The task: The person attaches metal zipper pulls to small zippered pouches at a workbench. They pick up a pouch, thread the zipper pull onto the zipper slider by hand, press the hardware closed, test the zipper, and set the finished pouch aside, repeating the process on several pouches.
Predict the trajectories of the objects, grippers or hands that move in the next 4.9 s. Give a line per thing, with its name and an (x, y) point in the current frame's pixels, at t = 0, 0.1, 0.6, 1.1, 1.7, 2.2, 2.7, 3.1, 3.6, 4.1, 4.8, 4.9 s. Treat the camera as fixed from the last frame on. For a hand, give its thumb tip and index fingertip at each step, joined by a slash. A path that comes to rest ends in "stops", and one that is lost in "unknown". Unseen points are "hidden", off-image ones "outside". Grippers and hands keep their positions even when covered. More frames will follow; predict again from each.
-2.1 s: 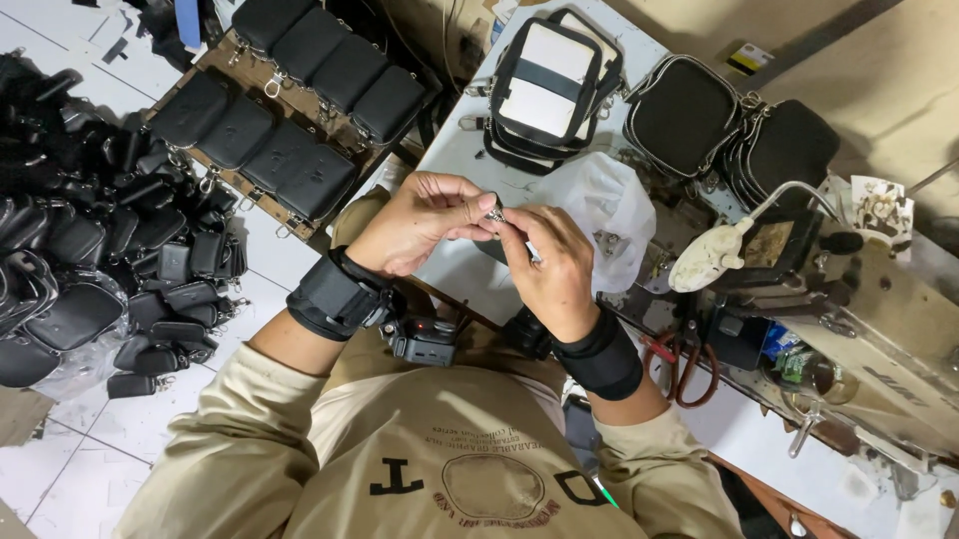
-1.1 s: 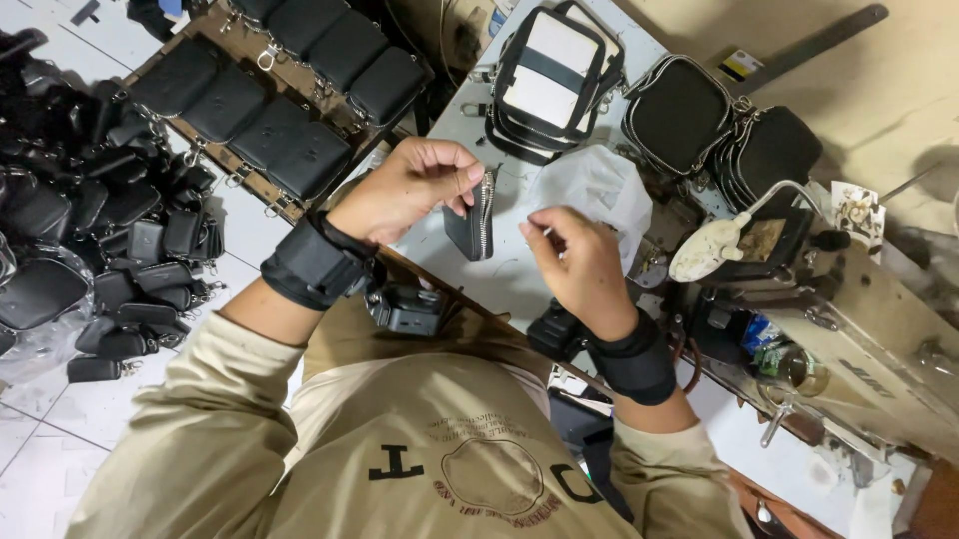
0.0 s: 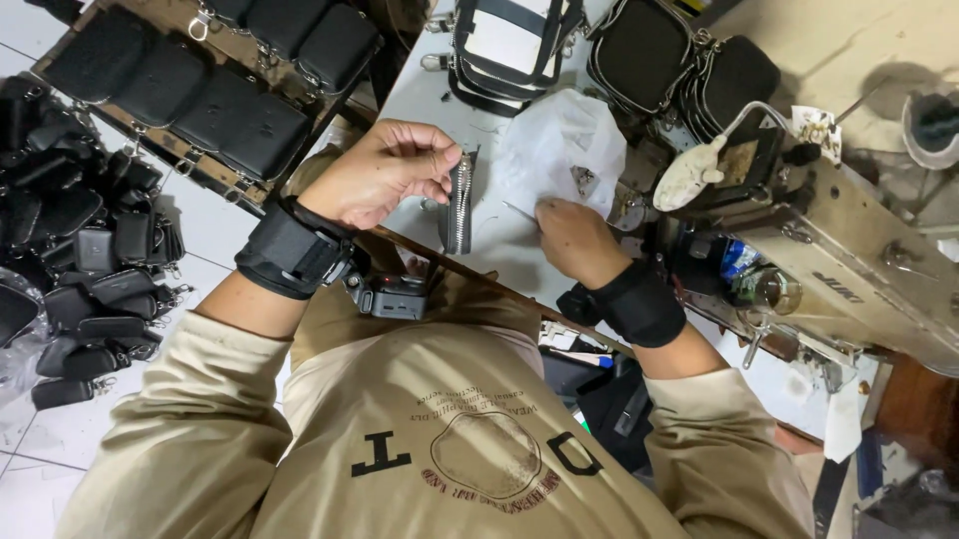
small black zippered pouch: (457, 205) (456, 206) (440, 206) (437, 209) (450, 198) (440, 170) (459, 171) (459, 185) (455, 197) (447, 172) (457, 169) (440, 151)
long red-handled screwdriver: (577, 252) (579, 252) (577, 211) (572, 206) (579, 202) (573, 209) (582, 209) (579, 208) (575, 201) (571, 209) (575, 210) (565, 219)
left hand: (459, 154)/(461, 167) (458, 154)/(460, 167) (454, 155)/(455, 166) (460, 166)/(458, 173) (464, 165)/(463, 179) (454, 103)/(451, 123) (475, 227)/(471, 148) (464, 233)/(470, 158) (470, 156)/(464, 165) (460, 123)/(449, 140) (473, 220)/(470, 144) (465, 211)/(455, 133)
right hand: (545, 231)/(541, 217) (543, 223)/(539, 211) (532, 194)/(516, 178) (495, 190)/(492, 180) (467, 187)/(498, 197) (462, 197)/(493, 212) (476, 185)/(504, 209) (483, 176)/(510, 204) (471, 181)/(504, 208) (458, 208)/(494, 222) (486, 183)/(516, 215) (489, 187)/(511, 216)

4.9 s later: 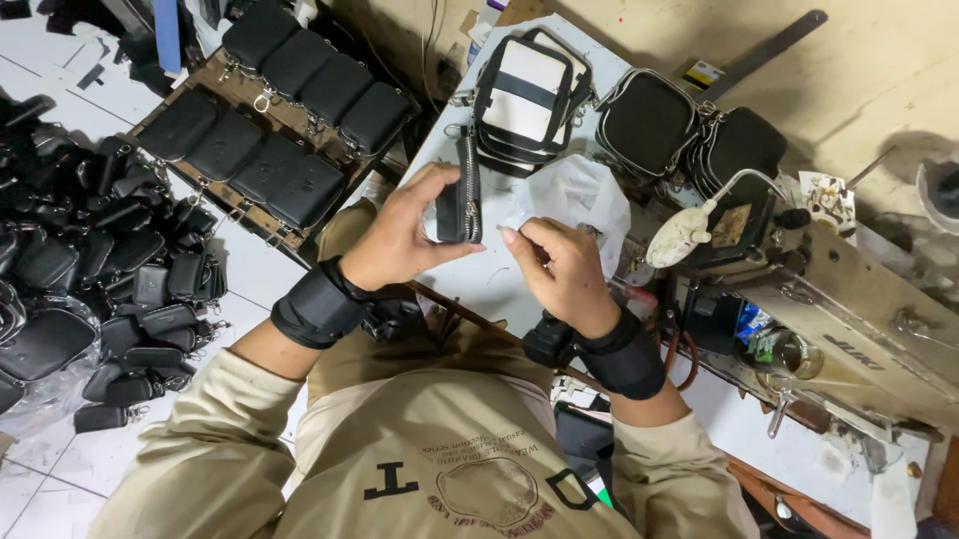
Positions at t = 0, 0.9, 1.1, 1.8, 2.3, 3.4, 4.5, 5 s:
small black zippered pouch: (458, 199) (486, 242) (483, 241) (475, 246) stops
left hand: (480, 254)/(473, 183) (477, 272)/(500, 213) (475, 269)/(499, 209) (485, 281)/(497, 214) stops
right hand: (501, 234)/(521, 261) (504, 216)/(511, 195) (497, 227)/(507, 199) (494, 234)/(493, 222) (495, 226)/(493, 211) (497, 225)/(504, 224) stops

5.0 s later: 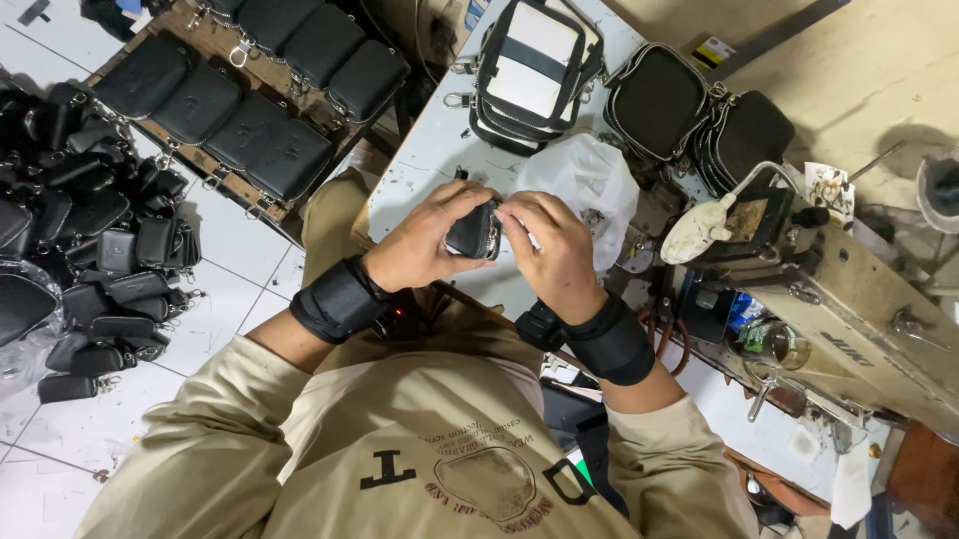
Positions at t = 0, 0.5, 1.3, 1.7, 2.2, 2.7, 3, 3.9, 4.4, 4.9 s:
small black zippered pouch: (475, 231) (471, 231) (472, 224) (479, 217) (498, 158) (487, 216) (484, 231) (485, 245) stops
left hand: (481, 264)/(497, 195) (482, 263)/(497, 192) (484, 259)/(497, 188) (484, 248)/(501, 171) (473, 242)/(422, 72) (482, 259)/(502, 186) (480, 263)/(505, 197) (488, 280)/(504, 218) (490, 274)/(504, 210) (492, 270)/(497, 222)
right hand: (500, 213)/(500, 209) (503, 213)/(490, 209) (477, 237)/(500, 201) (480, 222)/(503, 187) (541, 177)/(545, 137) (514, 193)/(512, 162) (499, 209)/(514, 202) (499, 216)/(514, 209) (502, 206)/(511, 195) (489, 227)/(495, 215)

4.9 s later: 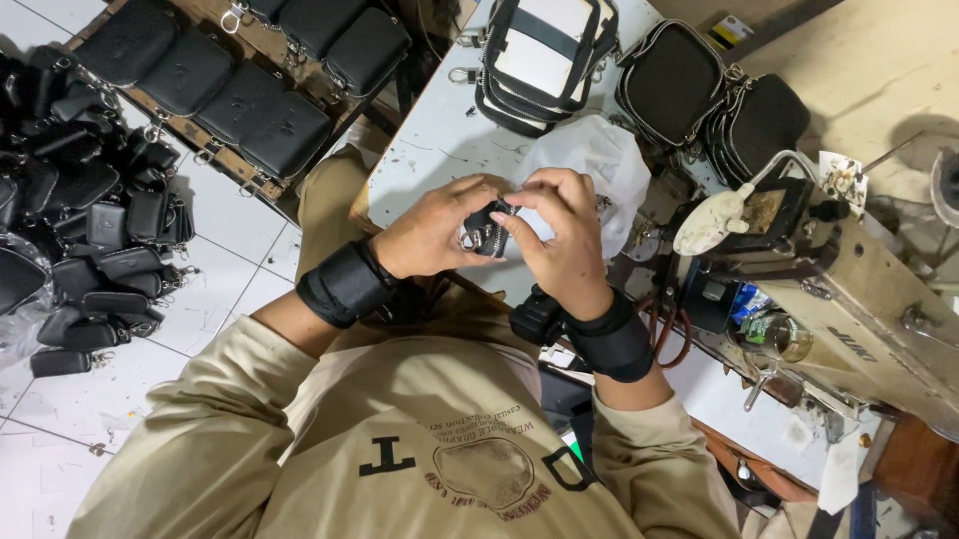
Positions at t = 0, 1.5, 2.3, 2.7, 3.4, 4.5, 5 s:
small black zippered pouch: (487, 229) (477, 209) (445, 181) (441, 182) (428, 171) (442, 182) (428, 169)
long red-handled screwdriver: hidden (567, 269) (569, 242) (574, 249) (571, 248) (573, 235) (568, 223)
left hand: (497, 257)/(503, 207) (479, 235)/(510, 175) (436, 209)/(475, 152) (423, 209)/(469, 159) (419, 206)/(464, 162) (438, 211)/(474, 151) (446, 210)/(462, 129)
right hand: (495, 212)/(503, 200) (547, 267)/(558, 259) (588, 264)/(574, 240) (611, 267)/(579, 252) (582, 257)/(560, 232) (578, 237)/(546, 212) (585, 233)/(558, 213)

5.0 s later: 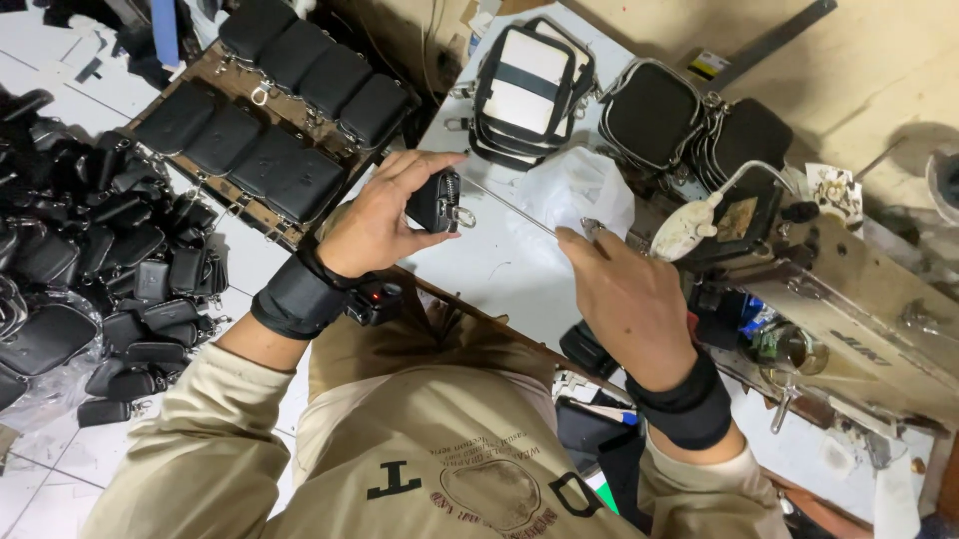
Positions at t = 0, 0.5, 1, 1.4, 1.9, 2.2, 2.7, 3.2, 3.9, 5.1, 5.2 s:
small black zippered pouch: (435, 201) (430, 203) (443, 212) (439, 206) (426, 198) (425, 200) (429, 210) (429, 225) (437, 262) (383, 195) (348, 168)
long red-handled screwdriver: (566, 241) (565, 248) (573, 250) (581, 250) (579, 236) (554, 242) (545, 252) (541, 247) (497, 236) stops
left hand: (454, 238)/(463, 163) (454, 237)/(461, 168) (454, 243)/(476, 179) (453, 241)/(467, 171) (448, 235)/(458, 164) (451, 241)/(449, 155) (460, 248)/(435, 166) (451, 233)/(403, 186) (456, 248)/(437, 189) (397, 178)/(368, 153) (358, 158)/(332, 133)
right hand: (584, 249)/(557, 233) (583, 252)/(550, 236) (575, 249)/(543, 234) (595, 256)/(569, 239) (585, 244)/(562, 233) (557, 251)/(545, 234) (549, 250)/(534, 229) (544, 242)/(549, 219) (432, 326)/(460, 211) (471, 308)/(471, 251) (481, 313)/(479, 258)

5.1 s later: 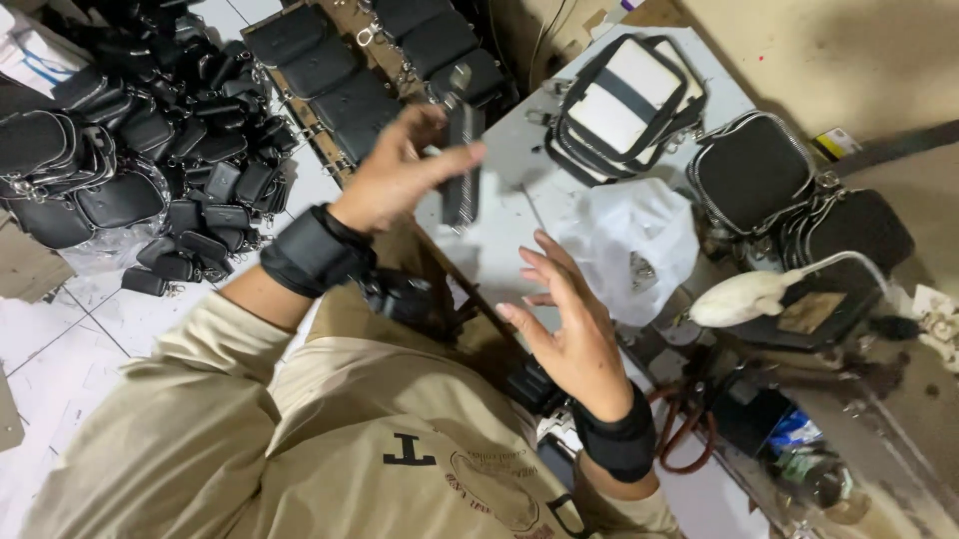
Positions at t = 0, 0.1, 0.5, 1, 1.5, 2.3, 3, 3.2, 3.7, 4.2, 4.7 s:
small black zippered pouch: (460, 165) (441, 127) (347, 42) (325, 59) (362, 79) (374, 81) stops
left hand: (479, 155)/(457, 125) (448, 123)/(431, 94) (373, 49)/outside (359, 78)/(312, 3) (384, 107)/(362, 62) (387, 105)/(373, 68) (374, 102)/(376, 74) (364, 95)/(372, 87) (339, 103)/(339, 101) (383, 158)/(376, 123) (384, 174)/(377, 118)
right hand: (502, 310)/(524, 253) (510, 319)/(529, 263) (534, 328)/(548, 281) (546, 320)/(560, 274) (533, 315)/(551, 268) (531, 315)/(550, 268) (546, 308)/(562, 259) (552, 300)/(570, 250) (555, 260)/(564, 208) (546, 243)/(554, 190) (551, 239)/(564, 184)

